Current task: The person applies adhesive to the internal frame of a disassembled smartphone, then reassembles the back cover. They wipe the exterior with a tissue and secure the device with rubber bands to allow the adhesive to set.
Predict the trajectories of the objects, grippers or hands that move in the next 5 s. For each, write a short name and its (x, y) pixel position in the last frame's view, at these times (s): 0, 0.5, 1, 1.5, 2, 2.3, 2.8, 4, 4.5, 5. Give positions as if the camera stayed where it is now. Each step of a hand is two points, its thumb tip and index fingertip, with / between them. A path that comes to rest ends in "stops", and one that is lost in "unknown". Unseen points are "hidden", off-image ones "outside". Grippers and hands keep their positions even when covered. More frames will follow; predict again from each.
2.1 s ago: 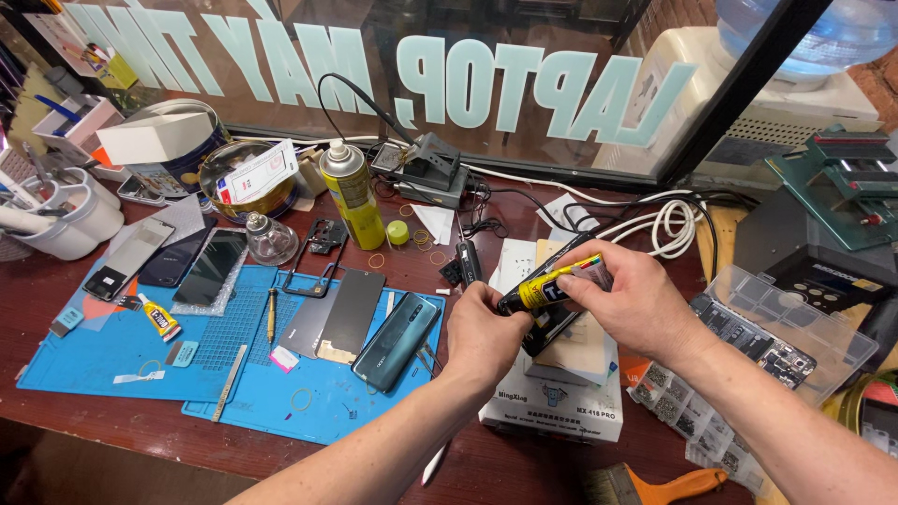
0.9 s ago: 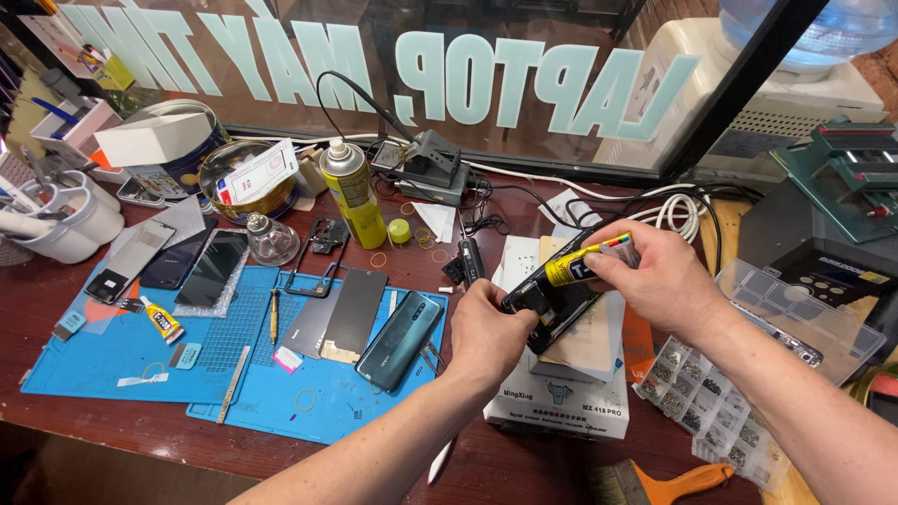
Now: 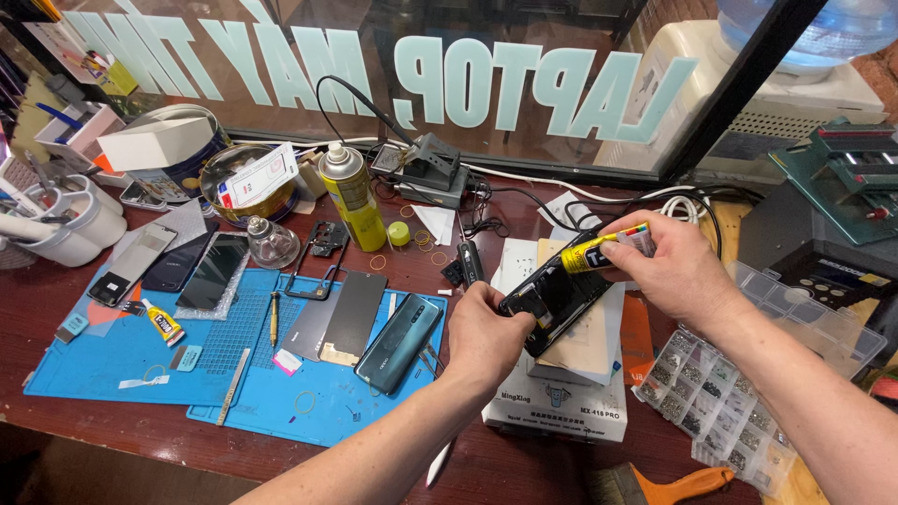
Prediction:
yellow T-7000 glue tube: (599, 252) (602, 249) (610, 244) (619, 239) (625, 233) (631, 229) (637, 224) (652, 239) (667, 258) (694, 258)
left hand: (526, 320)/(504, 314) (525, 321)/(503, 315) (526, 320)/(503, 315) (526, 321)/(502, 315) (527, 322)/(502, 316) (526, 321)/(501, 316) (524, 323)/(500, 318) (525, 320)/(499, 316) (520, 318)/(498, 316) (503, 285)/(507, 335)
right hand: (607, 245)/(600, 240) (611, 242)/(604, 238) (617, 237)/(611, 231) (625, 232)/(621, 225) (633, 226)/(628, 220) (639, 224)/(633, 215) (645, 220)/(642, 209) (657, 232)/(654, 221) (676, 252)/(672, 242) (712, 251)/(683, 247)

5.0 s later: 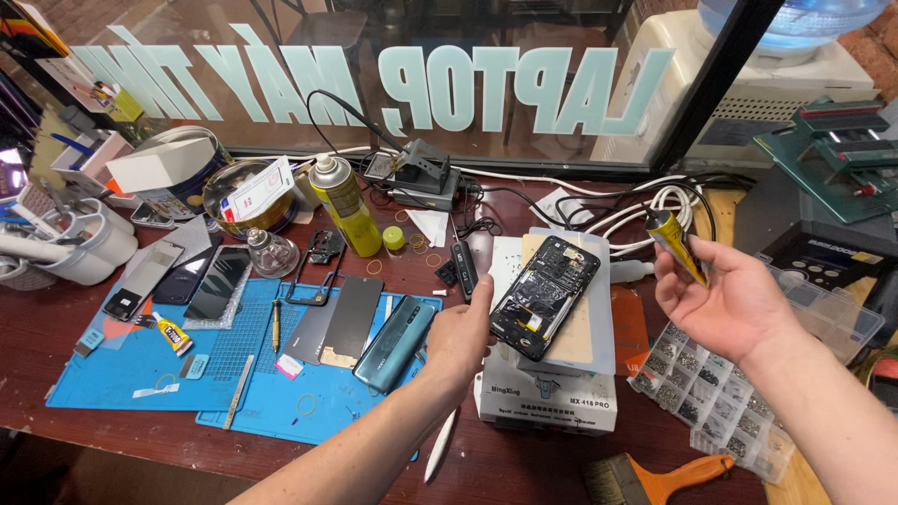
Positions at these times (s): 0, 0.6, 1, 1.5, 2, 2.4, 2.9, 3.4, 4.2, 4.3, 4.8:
yellow T-7000 glue tube: (675, 244) (527, 203) (353, 237) (279, 259) (290, 254) (327, 256) (345, 265) (348, 268) (322, 254) (315, 256) (296, 265)
small white glue cap: hidden hidden hidden hidden (349, 167) (371, 178) (391, 183) (390, 191) (369, 244) (377, 248) (349, 260)
left hand: (486, 280)/(495, 329) (500, 199)/(517, 199) (357, 216)/(373, 224) (305, 246)/(318, 255) (315, 226)/(338, 242) (352, 228)/(375, 242) (369, 232)/(390, 248) (375, 240)/(396, 249) (354, 270)/(347, 245) (348, 272)/(341, 246) (323, 280)/(317, 258)
right hand: (692, 236)/(664, 234) (542, 194)/(527, 197) (431, 220)/(431, 219) (451, 291)/(450, 291) (360, 160)/(367, 152) (381, 164)/(389, 158) (404, 169)/(409, 163) (397, 179)/(402, 171) (372, 230)/(384, 247) (382, 229)/(398, 258) (352, 246)/(362, 267)

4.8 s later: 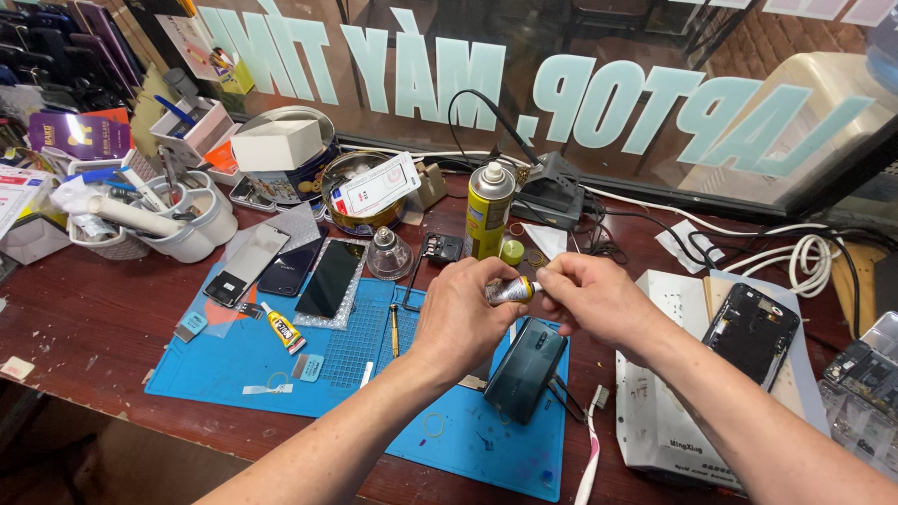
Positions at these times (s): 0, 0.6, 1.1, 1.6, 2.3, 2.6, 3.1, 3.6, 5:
yellow T-7000 glue tube: (511, 292) (351, 312) (346, 326) stops
dark teal phone back cover: (525, 370) (525, 370) (525, 370) (534, 368) (738, 319) (763, 357) (746, 347) (748, 351) (740, 353)
small white glue cap: (537, 286) (362, 287) stops
left hand: (521, 308)/(509, 281) (355, 305)/(342, 295) (464, 292)/(457, 288) (538, 378)/(511, 337) (707, 289)/(696, 299) (737, 324)/(722, 318) (710, 327)/(706, 310) (715, 334)/(713, 324) (708, 363)/(683, 348)
right hand: (540, 271)/(542, 295) (524, 293)/(523, 305) (663, 276)/(659, 278) (727, 309)/(716, 308) (810, 319)/(784, 316) (804, 345)/(804, 323) (776, 337)/(794, 323) (773, 340)/(793, 323) (766, 341)/(788, 312)

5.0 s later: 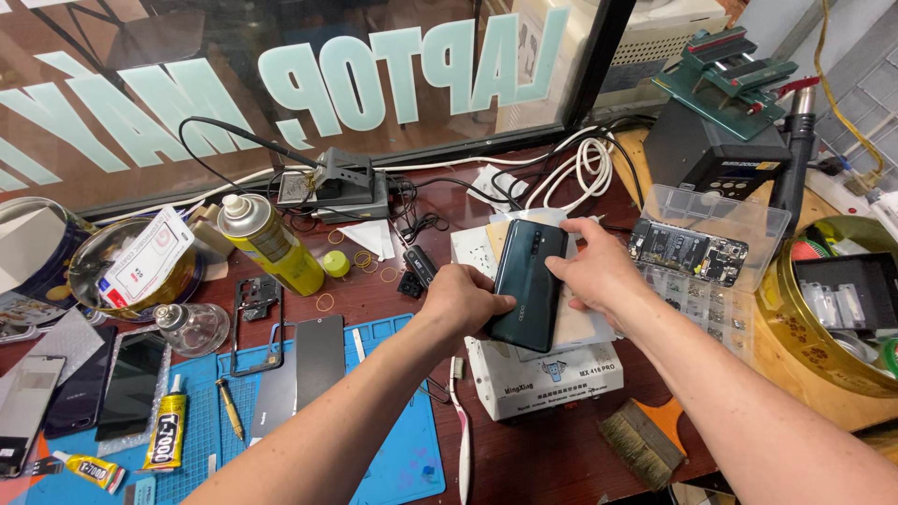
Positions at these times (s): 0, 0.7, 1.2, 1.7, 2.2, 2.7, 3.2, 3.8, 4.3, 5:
black smartphone body: hidden (517, 272) (517, 252) (514, 269) (435, 275) (351, 282) (335, 264) (370, 222) (368, 219) (362, 244)
dark teal phone back cover: (528, 285) (518, 268) (517, 252) (515, 271) (436, 277) (348, 283) (328, 264) (363, 218) (361, 214) (357, 243)
white tissue: (498, 184) (498, 184) (498, 184) (498, 184) (498, 184) (498, 184) (499, 187) (501, 191) (509, 203) hidden
left hand: (512, 304)/(493, 297) (507, 277)/(492, 279) (514, 218)/(514, 205) (517, 220)/(515, 208) (422, 267)/(423, 253) (345, 267)/(351, 255) (338, 246)/(342, 238) (374, 209)/(380, 205) (368, 205)/(375, 204) (348, 221)/(367, 211)
right hand: (548, 263)/(562, 227) (574, 246)/(587, 226) (546, 247)/(536, 237) (537, 249)/(523, 233) (468, 303)/(459, 301) (399, 311)/(401, 310) (455, 197)/(459, 196) (506, 187)/(481, 183) (503, 197)/(498, 195) (378, 204)/(373, 203)

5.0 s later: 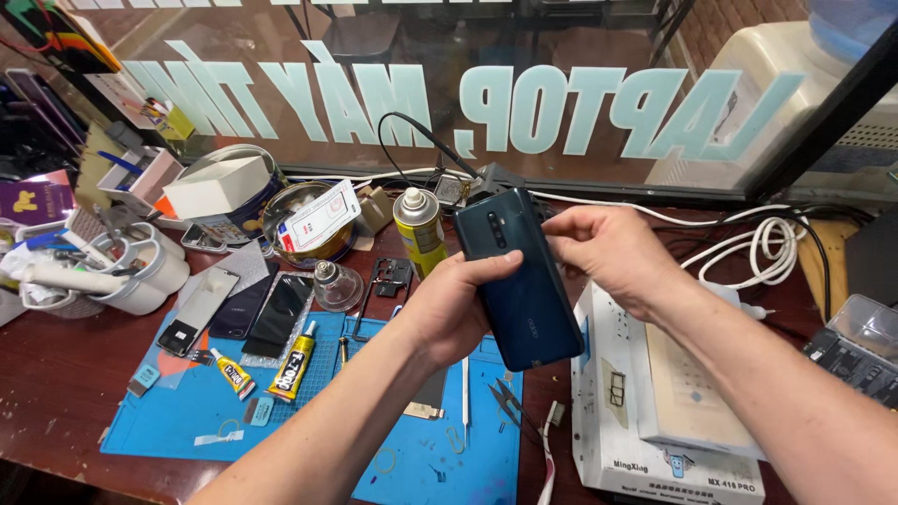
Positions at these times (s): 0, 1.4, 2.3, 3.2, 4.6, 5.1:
black smartphone body: (519, 279) (351, 284) (441, 336) (420, 238) (417, 232) (425, 242)
dark teal phone back cover: (519, 279) (351, 284) (441, 336) (420, 238) (417, 231) (425, 240)
white tissue: hidden (395, 197) (401, 248) (467, 276) (463, 267) (486, 265)
left hand: (515, 255)/(532, 248) (349, 258)/(363, 252) (459, 299)/(468, 285) (408, 199)/(429, 200) (383, 204)/(402, 200) (400, 212)/(418, 209)
right hand: (540, 242)/(532, 238) (404, 197)/(397, 191) (437, 238)/(437, 231) (478, 258)/(475, 261) (465, 284)/(454, 294) (496, 276)/(485, 271)

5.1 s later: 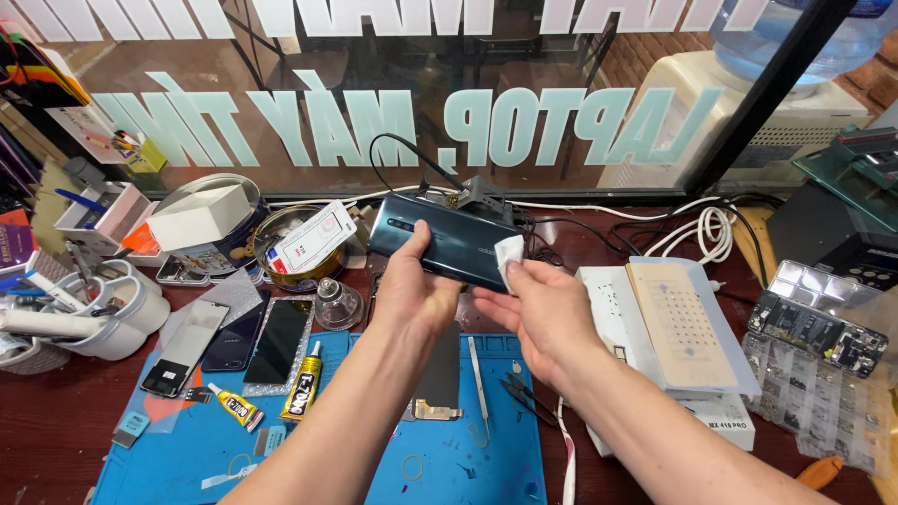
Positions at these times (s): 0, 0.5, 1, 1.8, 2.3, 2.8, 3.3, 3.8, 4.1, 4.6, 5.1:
black smartphone body: (446, 244) (474, 328) (427, 323) (401, 297) (408, 311) (457, 315) (479, 314) (481, 280) (478, 270) (483, 275) (485, 290)
dark teal phone back cover: (446, 243) (474, 328) (427, 323) (401, 297) (408, 311) (457, 315) (479, 314) (482, 284) (484, 278) (487, 280) (488, 294)
white tissue: (508, 258) (494, 246) (480, 222) (410, 193) (374, 227) (442, 242) (448, 247) (472, 215) (489, 218) (493, 225) (470, 230)
left hand: (423, 217)/(436, 215) (487, 293)/(497, 290) (420, 279)/(428, 278) (397, 257)/(406, 256) (414, 274)/(421, 271) (457, 274)/(463, 271) (482, 272)/(489, 269) (498, 250)/(499, 245) (490, 258)/(491, 253) (486, 261)/(488, 253) (503, 261)/(503, 255)
right hand: (517, 268)/(503, 266) (509, 252)/(504, 249) (484, 220)/(479, 213) (420, 203)/(415, 197) (391, 221)/(383, 214) (448, 238)/(444, 233) (474, 239)/(469, 238) (495, 215)/(485, 217) (493, 214)/(484, 215) (504, 223)/(495, 224) (497, 228)/(492, 220)

